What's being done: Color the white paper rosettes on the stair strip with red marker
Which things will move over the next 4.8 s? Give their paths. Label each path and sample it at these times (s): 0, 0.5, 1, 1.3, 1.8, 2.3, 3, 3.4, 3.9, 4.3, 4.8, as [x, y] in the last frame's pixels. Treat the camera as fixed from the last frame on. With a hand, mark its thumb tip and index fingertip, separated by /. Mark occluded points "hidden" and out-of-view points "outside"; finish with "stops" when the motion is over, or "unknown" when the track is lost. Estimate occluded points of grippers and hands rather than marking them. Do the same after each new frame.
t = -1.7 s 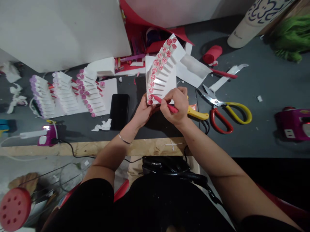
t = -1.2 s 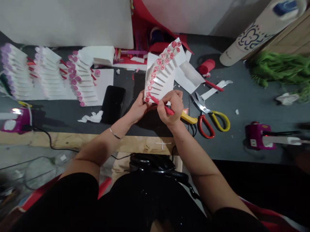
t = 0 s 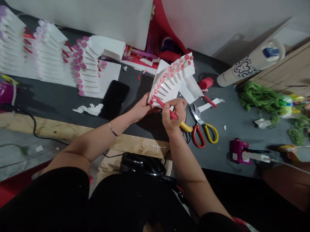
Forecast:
red marker: [166, 108] [165, 106] [166, 104] [166, 104] [166, 106] [173, 102] [173, 103] [171, 105] [171, 106] [170, 110] [168, 110]
left hand: [157, 107]/[156, 95] [157, 107]/[156, 95] [158, 107]/[156, 97] [158, 107]/[156, 96] [158, 108]/[156, 97] [158, 110]/[157, 97] [152, 94]/[162, 98] [150, 96]/[159, 92] [148, 93]/[162, 99] stops
right hand: [167, 104]/[165, 109] [165, 103]/[164, 107] [165, 103]/[163, 105] [166, 103]/[164, 105] [165, 103]/[164, 108] [177, 98]/[174, 106] [176, 99]/[172, 104] [173, 101]/[170, 106] [175, 102]/[170, 107] [171, 106]/[168, 111] [169, 107]/[167, 111]

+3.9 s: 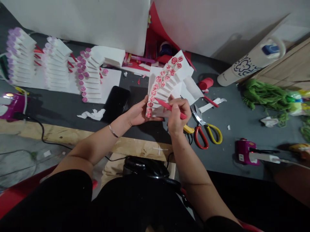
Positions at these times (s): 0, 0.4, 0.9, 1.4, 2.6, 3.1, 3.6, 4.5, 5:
red marker: [171, 108] [170, 112] [168, 112] [168, 108] [170, 102] [172, 100] [174, 99] [173, 96] [170, 94]
right hand: [174, 104]/[170, 109] [171, 108]/[168, 113] [168, 109]/[167, 113] [169, 108]/[167, 109] [169, 105]/[167, 104] [171, 103]/[168, 101] [171, 102]/[169, 99] [169, 99]/[168, 94] [167, 99]/[165, 92]

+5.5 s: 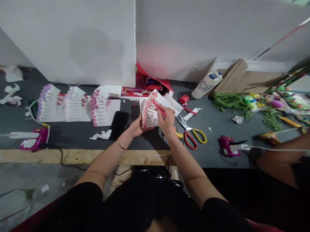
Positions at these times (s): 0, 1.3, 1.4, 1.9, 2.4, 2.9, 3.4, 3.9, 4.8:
white paper stair strip with red rosettes: [152, 109] [152, 108] [150, 108] [151, 108] [153, 113] [153, 113] [153, 113] [150, 115] [145, 116]
red marker: [159, 108] [164, 106] [162, 107] [163, 111] [160, 115] [161, 117] [162, 119] [160, 120] [174, 117]
black smartphone: [119, 125] [119, 125] [119, 125] [119, 125] [119, 125] [121, 124] [126, 118] stops
yellow glue gun: [178, 134] [178, 134] [178, 134] [178, 134] [178, 134] [178, 134] [178, 134] [178, 134] [170, 126]
left hand: [141, 115]/[150, 114] [142, 117]/[151, 117] [141, 116]/[150, 117] [142, 116]/[152, 116] [132, 118]/[135, 118] [126, 130]/[115, 120] [131, 122]/[125, 112] [144, 126]/[137, 119] [159, 123]/[164, 120]
right hand: [159, 111]/[156, 107] [162, 109]/[159, 104] [162, 111]/[159, 106] [161, 117]/[159, 110] [159, 120]/[157, 114] [158, 122]/[158, 116] [159, 124]/[159, 118] [157, 124]/[157, 118] [176, 123]/[174, 117]

